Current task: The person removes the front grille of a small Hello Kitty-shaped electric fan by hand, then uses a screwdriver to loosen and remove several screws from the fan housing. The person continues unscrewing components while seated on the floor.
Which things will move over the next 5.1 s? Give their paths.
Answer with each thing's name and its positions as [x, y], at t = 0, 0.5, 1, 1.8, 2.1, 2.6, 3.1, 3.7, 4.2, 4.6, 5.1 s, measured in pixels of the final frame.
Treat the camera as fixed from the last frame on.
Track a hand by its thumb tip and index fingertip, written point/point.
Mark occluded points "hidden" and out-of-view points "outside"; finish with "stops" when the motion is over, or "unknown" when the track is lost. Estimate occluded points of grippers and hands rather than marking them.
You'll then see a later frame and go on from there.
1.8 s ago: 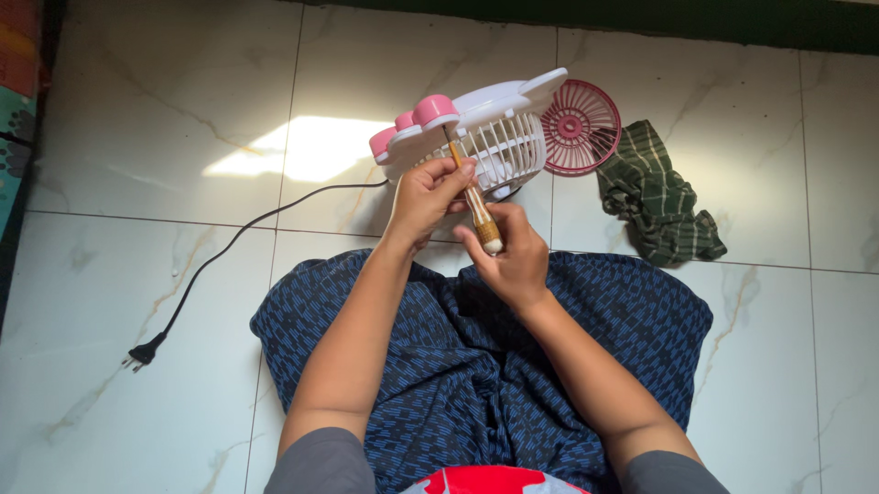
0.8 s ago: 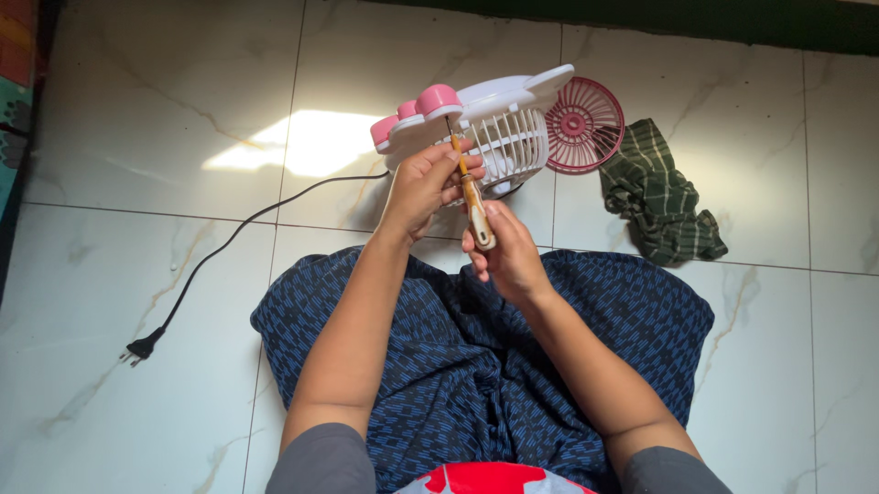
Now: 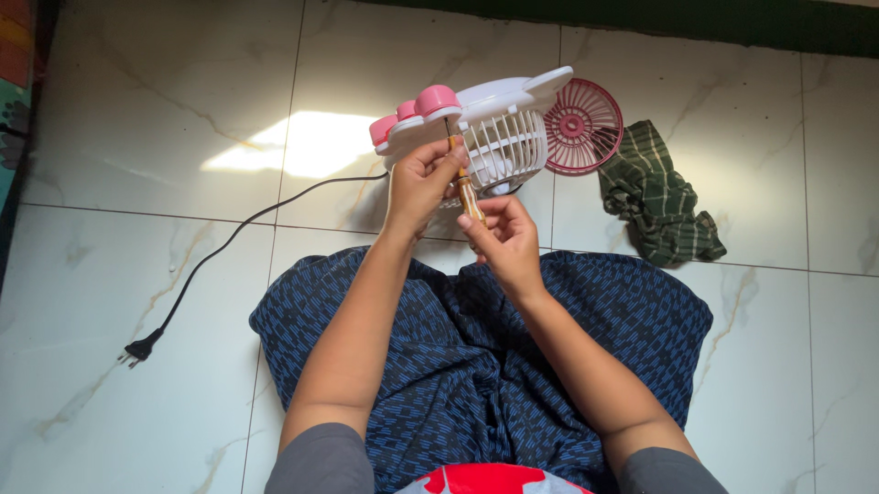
yellow screwdriver: [464, 184] [463, 188] [463, 185] [457, 203] [449, 205] [445, 202] [444, 201] [436, 196] [428, 202] stops
left hand: [458, 151]/[464, 142] [452, 154]/[460, 141] [462, 154]/[463, 136] [398, 135]/[404, 118] [417, 141]/[415, 139] [412, 139]/[415, 136] [403, 151]/[411, 143] [409, 163]/[403, 167] [419, 172]/[429, 174] [419, 164]/[426, 167] [420, 165]/[429, 166]
right hand: [465, 219]/[474, 210] [484, 211]/[464, 207] [476, 214]/[467, 210] [471, 232]/[467, 226] [463, 233]/[462, 225] [458, 231]/[457, 222] [460, 227]/[455, 220] [426, 229]/[457, 210] [451, 222]/[426, 226] [454, 219]/[430, 224] [452, 220]/[433, 221]

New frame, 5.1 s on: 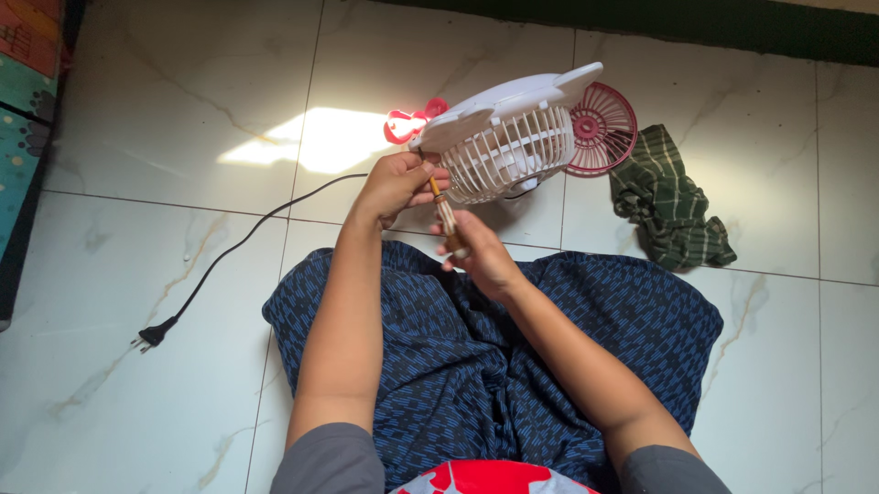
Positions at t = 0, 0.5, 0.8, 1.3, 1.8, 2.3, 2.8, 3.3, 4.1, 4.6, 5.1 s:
yellow screwdriver: [441, 200] [467, 204] [462, 195] [466, 193] [469, 190] [484, 186] [473, 194] [483, 186] [472, 188] [466, 184] [455, 180]
left hand: [431, 163]/[440, 164] [426, 132]/[413, 111] [436, 128]/[444, 109] [433, 127]/[443, 108] [434, 139]/[443, 108] [444, 145]/[445, 110] [443, 147]/[446, 113] [444, 148]/[446, 108] [460, 157]/[468, 163] [449, 149]/[460, 145] [445, 147]/[451, 133]
right hand: [462, 219]/[442, 219] [471, 246]/[474, 221] [466, 234]/[468, 209] [491, 214]/[464, 206] [473, 215]/[476, 192] [490, 206]/[494, 190] [491, 203]/[462, 198] [483, 203]/[490, 184] [495, 205]/[479, 198] [492, 210]/[474, 196] [489, 206]/[470, 193]

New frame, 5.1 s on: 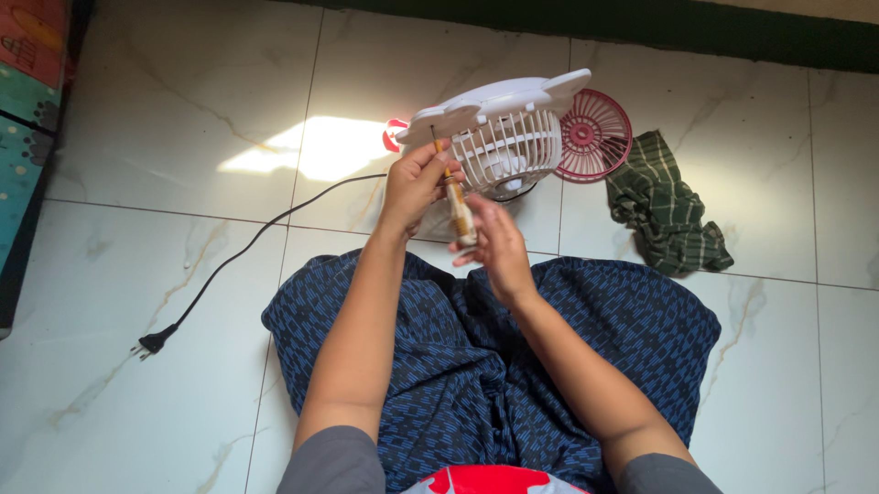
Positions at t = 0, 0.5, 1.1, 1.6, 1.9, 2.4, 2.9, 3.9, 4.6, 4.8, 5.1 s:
yellow screwdriver: [453, 188] [448, 182] [443, 180] [443, 180] [444, 177] [441, 175] [440, 178] [443, 172] [449, 172] [458, 183] [458, 198]
left hand: [443, 155]/[449, 142] [435, 148]/[452, 135] [434, 150]/[448, 142] [435, 158]/[446, 150] [446, 161]/[444, 152] [441, 155]/[438, 149] [445, 157]/[445, 147] [442, 153]/[446, 141] [409, 105]/[419, 87] [418, 116]/[429, 102] [422, 135]/[431, 117]
right hand: [487, 214]/[468, 200] [474, 210]/[440, 212] [468, 207]/[440, 208] [468, 207]/[442, 207] [450, 205]/[442, 202] [449, 208]/[447, 200] [448, 202]/[435, 204] [454, 196]/[444, 193] [456, 199]/[451, 179] [457, 215]/[469, 179] [482, 219]/[461, 196]

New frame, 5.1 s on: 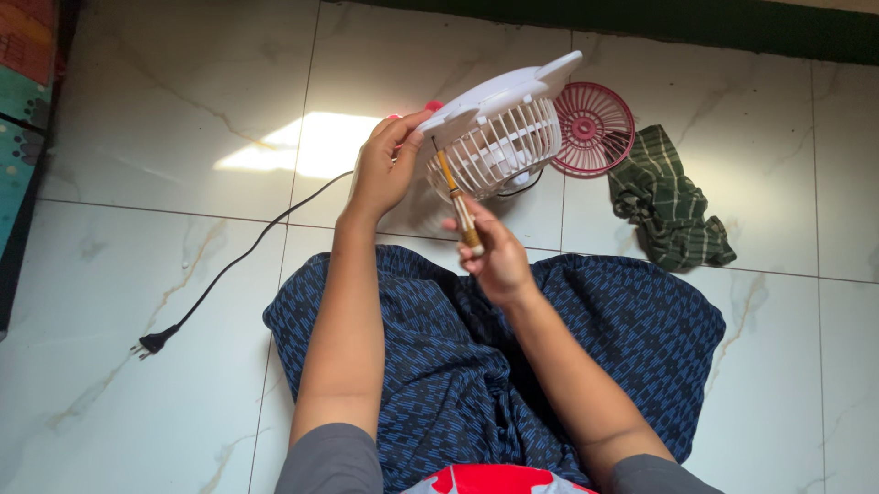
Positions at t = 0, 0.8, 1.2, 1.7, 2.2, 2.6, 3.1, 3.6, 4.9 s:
yellow screwdriver: [456, 196] [471, 199] [473, 197] [462, 194] [447, 199] [444, 184] [435, 181] [538, 174] [528, 176]
white Hello Kitty electric fan: [490, 132] [487, 135] [488, 135] [482, 130] [482, 130] [482, 130] [482, 130] [483, 131] [475, 146]
left hand: [418, 134]/[428, 115] [433, 157]/[427, 136] [427, 162]/[429, 131] [421, 170]/[410, 185] [433, 163]/[448, 158] [432, 152]/[432, 158] [419, 139]/[430, 137] [442, 97]/[446, 88] [445, 143]/[448, 137]
right hand: [480, 217]/[459, 194] [479, 212]/[473, 200] [479, 220]/[482, 192] [469, 218]/[477, 190] [474, 211]/[438, 218] [445, 219]/[462, 207] [433, 218]/[440, 208] [545, 213]/[541, 206] [500, 198]/[510, 205]

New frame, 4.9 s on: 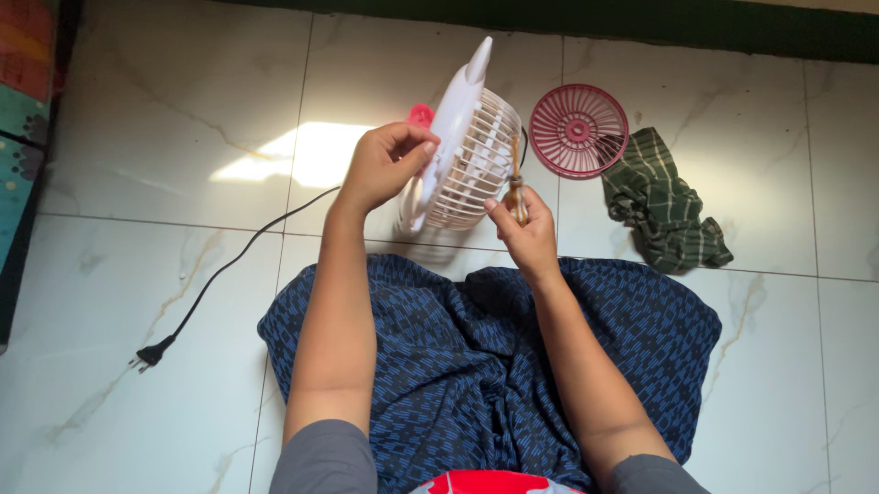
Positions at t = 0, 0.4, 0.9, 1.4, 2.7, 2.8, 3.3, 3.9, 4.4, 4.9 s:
yellow screwdriver: [516, 178] [502, 181] [507, 181] [509, 179] [583, 147] [592, 149] [569, 179] [393, 206] [402, 218] [450, 213]
white Hello Kitty electric fan: [464, 151] [460, 155] [462, 156] [461, 155] [466, 157] [465, 153] [470, 133] [459, 130] stops
left hand: [432, 149]/[436, 143] [445, 178]/[443, 172] [450, 178]/[450, 173] [445, 179]/[444, 178] [460, 210]/[450, 176] [450, 201]/[445, 166] [414, 129]/[406, 114] [373, 137]/[366, 120] [378, 144]/[383, 134] [373, 144]/[374, 144]
right hand: [489, 201]/[499, 208] [459, 206]/[467, 193] [465, 207]/[482, 212] [468, 204]/[487, 211] [535, 177]/[550, 176] [554, 183]/[570, 181] [532, 205]/[542, 206] [402, 223]/[406, 218] [407, 236]/[408, 231] [437, 238]/[451, 238]

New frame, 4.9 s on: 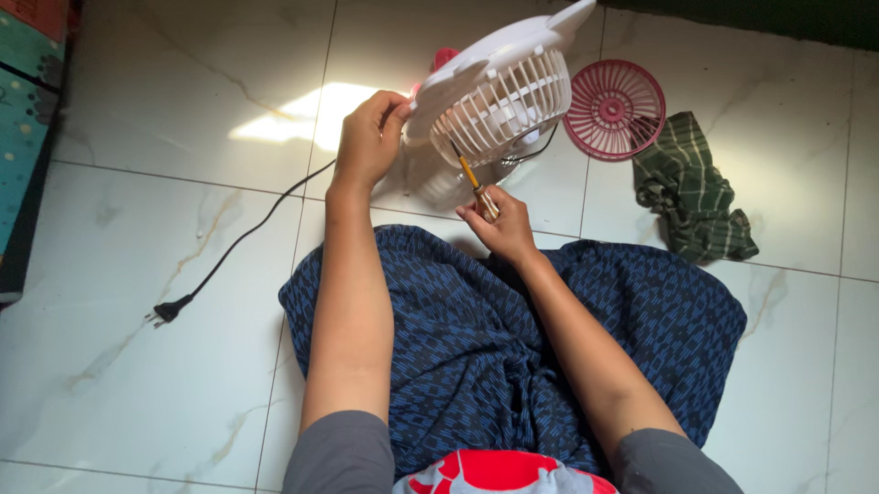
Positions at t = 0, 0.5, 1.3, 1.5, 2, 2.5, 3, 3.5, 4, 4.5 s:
yellow screwdriver: [477, 188] [580, 157] [565, 170] [571, 171] [560, 173] [550, 184] [560, 196] [565, 178] [567, 175] [557, 177]
white Hello Kitty electric fan: [497, 96] [489, 102] [510, 103] [501, 108] [482, 118] [484, 123] [479, 122] [475, 132] [481, 138] [482, 137]
left hand: [407, 108]/[407, 109] [398, 113]/[404, 82] [490, 74]/[476, 51] [479, 75]/[468, 56] [468, 40]/[451, 49] [488, 46]/[464, 39] [547, 104]/[546, 90] [544, 102]/[538, 90] [554, 110]/[551, 94] [552, 110]/[551, 93]
right hand: [462, 213]/[476, 214] [586, 180]/[584, 172] [572, 194]/[570, 184] [577, 196]/[575, 184] [568, 199]/[565, 187] [559, 209]/[559, 197] [563, 222]/[560, 210] [569, 203]/[572, 189] [573, 201]/[571, 187] [563, 194]/[549, 180]

